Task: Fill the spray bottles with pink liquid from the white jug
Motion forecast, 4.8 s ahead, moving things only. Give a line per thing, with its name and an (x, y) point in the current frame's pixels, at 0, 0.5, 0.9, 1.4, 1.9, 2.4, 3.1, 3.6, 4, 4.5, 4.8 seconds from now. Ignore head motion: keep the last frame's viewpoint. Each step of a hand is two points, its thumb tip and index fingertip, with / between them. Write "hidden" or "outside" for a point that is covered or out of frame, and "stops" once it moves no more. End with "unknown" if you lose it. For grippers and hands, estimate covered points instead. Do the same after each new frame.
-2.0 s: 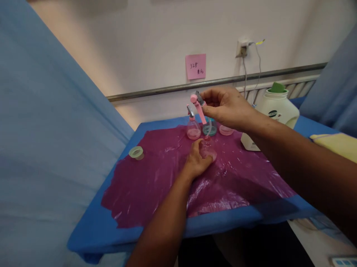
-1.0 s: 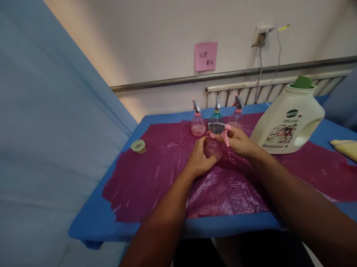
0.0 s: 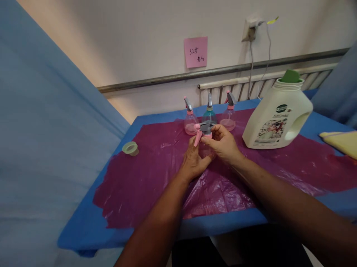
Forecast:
left hand: (214, 155)/(204, 132) (214, 154)/(204, 131) (212, 154)/(204, 131) (213, 155)/(205, 130) (213, 155)/(205, 132) (214, 155)/(208, 134) (214, 154)/(205, 132) (212, 154)/(205, 132) (210, 153)/(203, 131) (206, 153)/(204, 132) (204, 151)/(203, 132)
right hand: (199, 139)/(208, 132) (208, 135)/(209, 119) (208, 135)/(207, 120) (210, 134)/(206, 119) (210, 136)/(208, 121) (200, 138)/(207, 122) (209, 137)/(208, 120) (205, 137)/(207, 118) (204, 137)/(209, 122) (204, 135)/(211, 125) (203, 134)/(211, 125)

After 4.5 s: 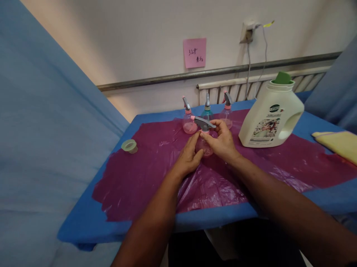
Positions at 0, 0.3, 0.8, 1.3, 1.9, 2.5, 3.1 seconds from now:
left hand: (203, 151)/(201, 131) (201, 150)/(200, 131) (197, 148)/(197, 130) (196, 150)/(185, 123) (195, 151)/(188, 126) (196, 151)/(192, 125) (197, 145)/(194, 140)
right hand: (201, 134)/(208, 124) (200, 133)/(207, 124) (204, 137)/(208, 119) (210, 141)/(219, 109) (219, 142)/(219, 119) (217, 142)/(214, 122) (217, 138)/(215, 125)

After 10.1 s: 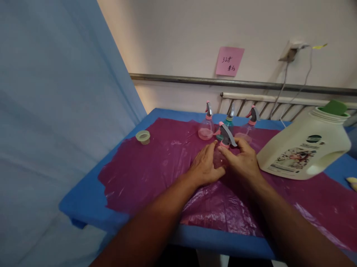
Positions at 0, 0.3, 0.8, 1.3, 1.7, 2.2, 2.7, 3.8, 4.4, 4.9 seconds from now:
pink and grey spray head with tube: (226, 136) (225, 135) (226, 134) (225, 134) (224, 136) (223, 137) (223, 139) (224, 139) (225, 140) (244, 142)
left hand: (225, 167)/(219, 141) (227, 166)/(218, 144) (228, 165)/(220, 143) (227, 165)/(220, 142) (228, 166)/(219, 142) (229, 165)/(223, 141) (228, 165)/(225, 144) (227, 167)/(223, 143) (227, 167)/(226, 144) (231, 169)/(221, 142)
right hand: (220, 147)/(224, 143) (219, 147)/(224, 143) (220, 146)/(222, 143) (221, 145)/(221, 141) (220, 147)/(224, 137) (220, 147)/(223, 141) (218, 147)/(225, 140) (222, 146)/(222, 140) (220, 147)/(227, 141) (230, 146)/(232, 137)

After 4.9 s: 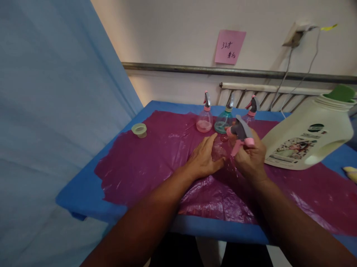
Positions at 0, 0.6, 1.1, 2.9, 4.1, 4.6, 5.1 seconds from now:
clear pink spray bottle body: (221, 149) (219, 152) (222, 153) (215, 146) (215, 146) (213, 146) (210, 147)
pink and grey spray head with tube: (242, 133) (251, 106) (138, 170) stops
white jug with green spout: (308, 132) (308, 132) (308, 132) hidden (270, 135) (270, 135) (273, 137)
left hand: (228, 161)/(219, 134) (226, 161)/(218, 136) (226, 159)/(221, 137) (218, 155)/(211, 131) (219, 155)/(212, 132) unknown
right hand: (228, 138)/(229, 129) (232, 120)/(243, 102) (148, 162)/(141, 158) unknown

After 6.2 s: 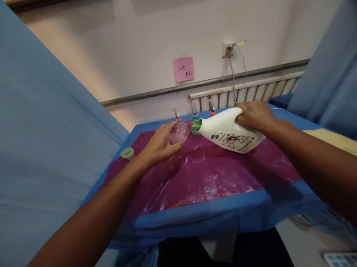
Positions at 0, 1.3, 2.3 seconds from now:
left hand: (181, 144)/(180, 123) (170, 144)/(180, 123) (169, 146)/(179, 127)
right hand: (235, 116)/(235, 115) (226, 119)/(226, 117) (223, 120)/(226, 119)

